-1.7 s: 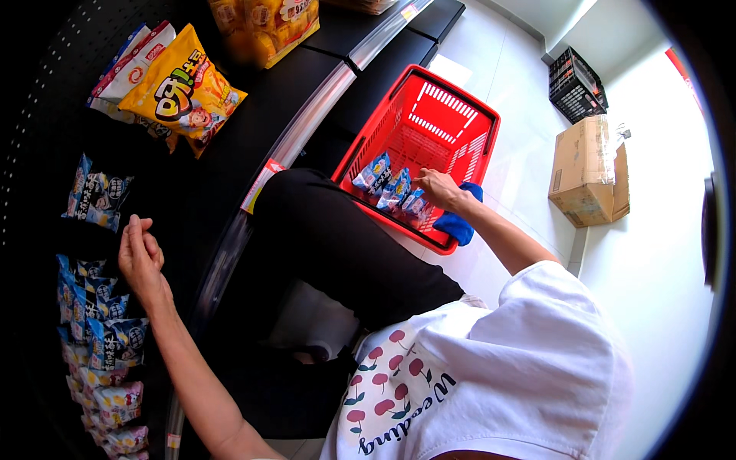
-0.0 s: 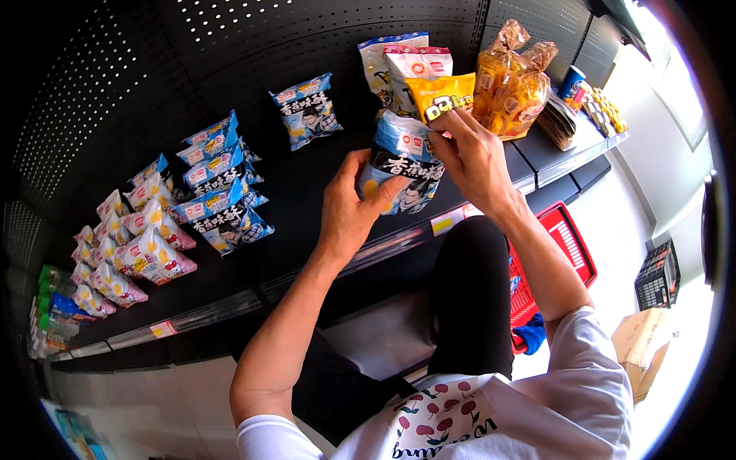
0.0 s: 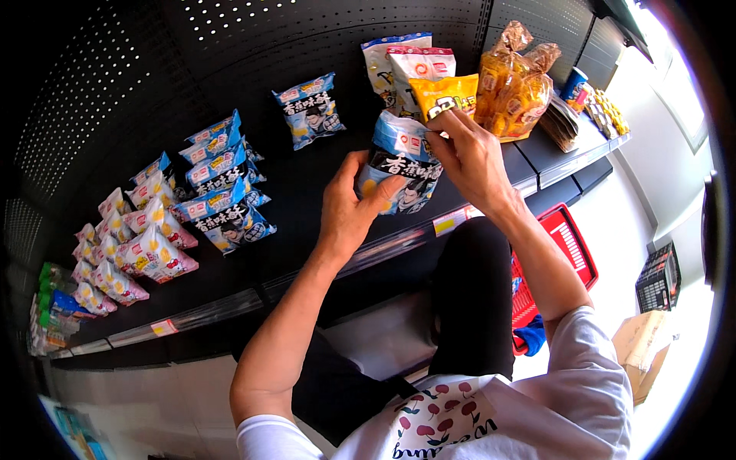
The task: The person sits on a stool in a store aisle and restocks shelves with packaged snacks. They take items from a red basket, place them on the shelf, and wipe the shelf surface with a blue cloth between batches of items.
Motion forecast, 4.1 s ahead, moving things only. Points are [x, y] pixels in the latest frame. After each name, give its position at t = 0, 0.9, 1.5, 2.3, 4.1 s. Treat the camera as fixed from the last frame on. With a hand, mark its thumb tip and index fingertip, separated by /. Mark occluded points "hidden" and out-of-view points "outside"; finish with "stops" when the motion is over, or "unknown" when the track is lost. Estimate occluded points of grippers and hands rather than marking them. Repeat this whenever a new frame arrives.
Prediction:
blue snack bag: [401, 164] [316, 137] [317, 123] [320, 113] [320, 113]
left hand: [405, 180]/[383, 160] [319, 158]/[307, 144] [314, 148]/[293, 131] [302, 149]/[279, 141] [396, 201]/[397, 204]
right hand: [434, 138]/[437, 131] [347, 153]/[352, 131] [343, 147]/[349, 125] [364, 141]/[357, 134] [573, 260]/[572, 254]

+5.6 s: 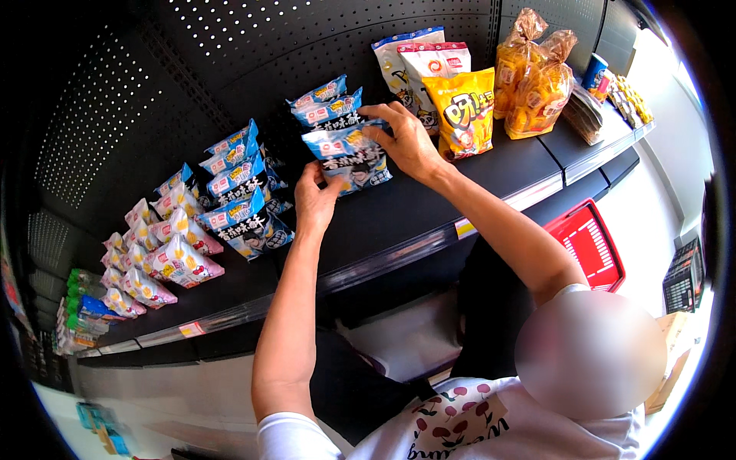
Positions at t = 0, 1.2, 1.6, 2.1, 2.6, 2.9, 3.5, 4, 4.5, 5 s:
blue snack bag: [350, 156] [338, 150] [342, 139] stops
blue snack bag: [524, 271] [524, 271] [524, 271] [524, 271] [516, 276] [524, 284] [593, 201] [382, 185] [356, 179] [353, 175]
left hand: [341, 177]/[329, 161] [335, 174]/[317, 164] [326, 169]/[328, 180] [395, 211]/[394, 217] [400, 215]/[399, 222] [404, 216]/[402, 221] [391, 195]/[393, 198] [362, 220]/[343, 195] [346, 210]/[333, 195] [351, 205]/[332, 187]
right hand: [368, 134]/[368, 113] [362, 163]/[373, 133] [403, 160]/[399, 154] [549, 245]/[546, 246] [529, 269]/[524, 259] [536, 276]/[535, 273] [628, 217]/[626, 210] [412, 154]/[410, 145] [381, 152]/[380, 133] [388, 204]/[395, 171]

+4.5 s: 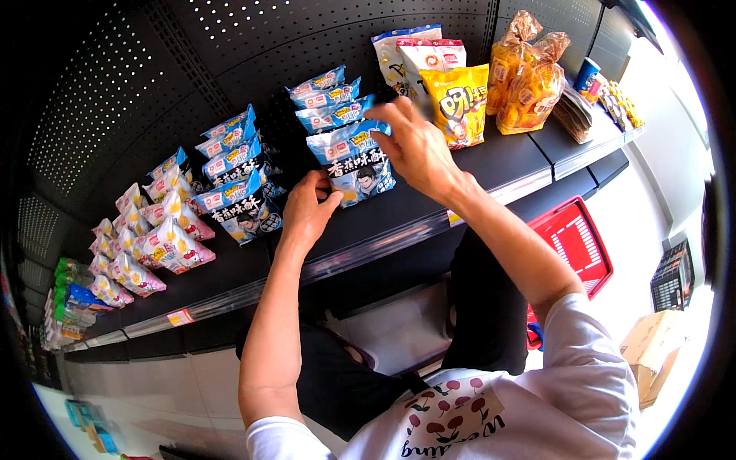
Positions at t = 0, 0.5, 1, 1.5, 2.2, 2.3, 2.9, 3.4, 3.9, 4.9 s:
red shopping basket: [569, 251] [569, 251] [569, 251] [569, 251] [569, 251] [568, 261] [573, 251] [586, 240] [586, 243] [573, 232]
left hand: [342, 195]/[329, 180] [347, 190]/[328, 172] [340, 186]/[325, 171] [336, 194]/[319, 189] [378, 232]/[368, 246] [383, 235]/[375, 247] [415, 241]/[409, 252] [441, 289]/[435, 291] [453, 323]/[449, 324] [471, 369]/[474, 375]
right hand: [381, 136]/[381, 118] [384, 190]/[392, 159] [382, 187]/[390, 158] [394, 186]/[399, 158] [514, 288]/[526, 268] [505, 300]/[515, 280] [518, 288]/[526, 285] [549, 267]/[555, 265] [551, 264]/[556, 264] [559, 277]/[560, 273]

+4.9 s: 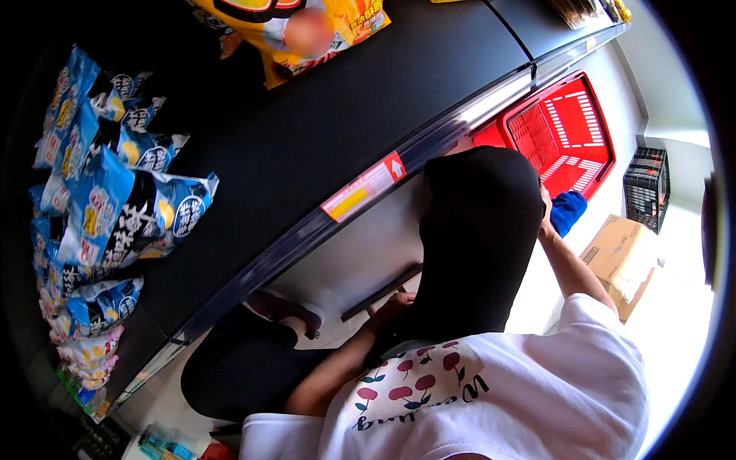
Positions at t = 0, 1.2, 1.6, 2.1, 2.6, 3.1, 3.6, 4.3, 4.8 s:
red shopping basket: [550, 140] [569, 144] [560, 145] [568, 142] [564, 142] [556, 140] [555, 139] [619, 172] [619, 172]
yellow chip bag: [301, 29] [301, 29] [301, 29] [301, 29] [301, 29] [301, 29] [301, 29] [301, 29] [277, 3]
dark wooden stool: [382, 293] [401, 279] [414, 279] [412, 273] hidden hidden hidden hidden hidden
left hand: [425, 300]/[431, 303] [438, 280]/[438, 277] [456, 284]/[450, 290] [446, 266]/[443, 264] [414, 253]/[401, 242] [425, 245]/[414, 230] [446, 241]/[436, 223] outside outside
right hand: [526, 184]/[527, 176] [516, 172]/[512, 170] [521, 192]/[519, 189] [511, 180]/[509, 168] [496, 183]/[495, 162] [492, 186]/[491, 163] [488, 179]/[487, 161] [594, 104]/[598, 79] unknown

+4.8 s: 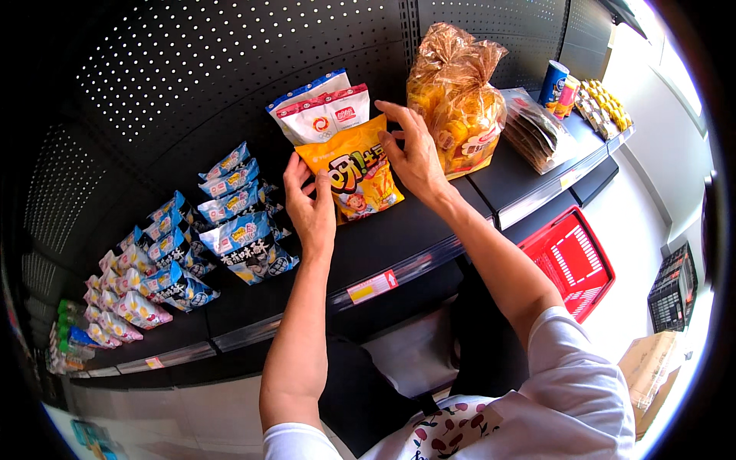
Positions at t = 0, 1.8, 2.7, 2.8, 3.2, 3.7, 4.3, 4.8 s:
yellow chip bag: [352, 170] [504, 281] [520, 276] stops
white snack bag with red trim: [325, 120] [325, 120] [325, 120] [325, 120] [330, 142] [338, 161] [565, 239] [548, 297]
left hand: [321, 171]/[297, 155] [333, 184]/[338, 181] [317, 174]/[297, 167] [318, 174]/[296, 166] [327, 171]/[308, 156] [304, 181]/[306, 171] [317, 185]/[322, 176] [325, 192]/[329, 186]
right hand: [386, 137]/[382, 109] [524, 273]/[525, 260] [467, 184]/[457, 163] [419, 159]/[408, 139] [337, 108]/[320, 89] [341, 119]/[337, 114] [588, 199]/[588, 192] [553, 292]/[552, 284]

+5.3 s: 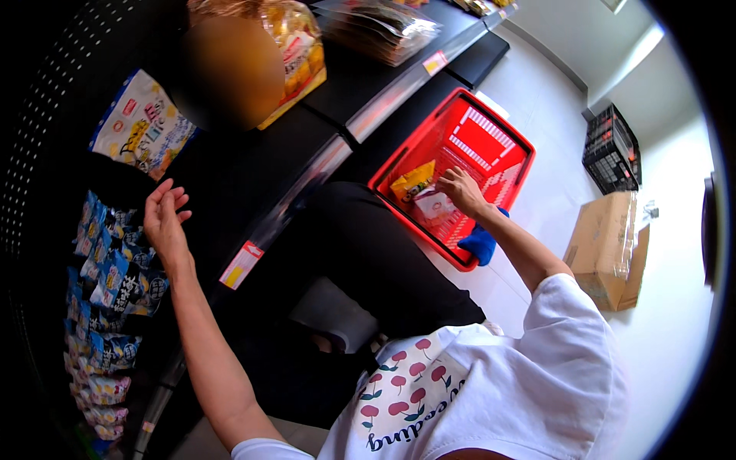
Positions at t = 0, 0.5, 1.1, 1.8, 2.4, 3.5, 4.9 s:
blue cloth: [481, 239] [481, 239] [481, 239] [481, 239] [481, 239] [481, 239] [396, 90]
white snack bag with blue trim: [143, 125] [143, 125] [138, 131] [149, 155] [376, 98] [455, 224] [455, 224]
left hand: [167, 190]/[171, 181] [155, 186]/[154, 183] [158, 177]/[156, 179] [146, 195]/[143, 191] [139, 200]/[142, 190] [163, 194]/[165, 185] [163, 195]/[164, 183]
right hand: [442, 191]/[438, 186] [317, 145]/[299, 134] [161, 114]/[182, 78] [167, 118]/[174, 120] [444, 49]/[430, 43] [494, 209]/[507, 189] [396, 104]/[400, 86]

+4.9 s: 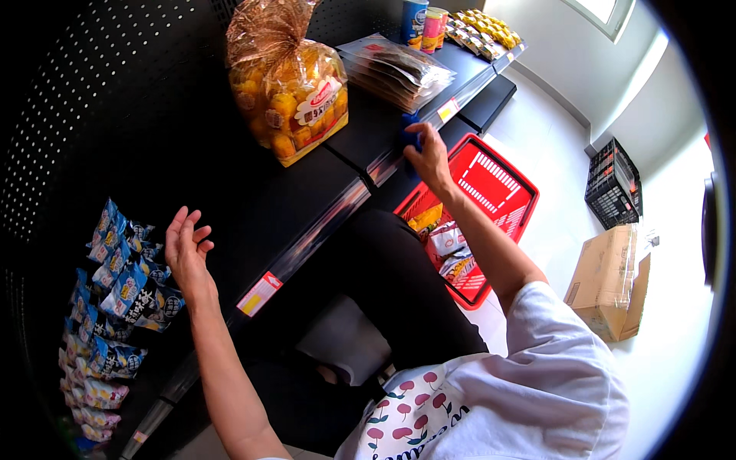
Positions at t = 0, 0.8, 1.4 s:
blue cloth: [411, 136] [342, 156] [298, 178]
left hand: [187, 218]/[188, 207] [186, 224]/[194, 211] [343, 279]/[348, 276]
right hand: [411, 149]/[414, 131] [339, 151]/[340, 134] [332, 162]/[323, 140]

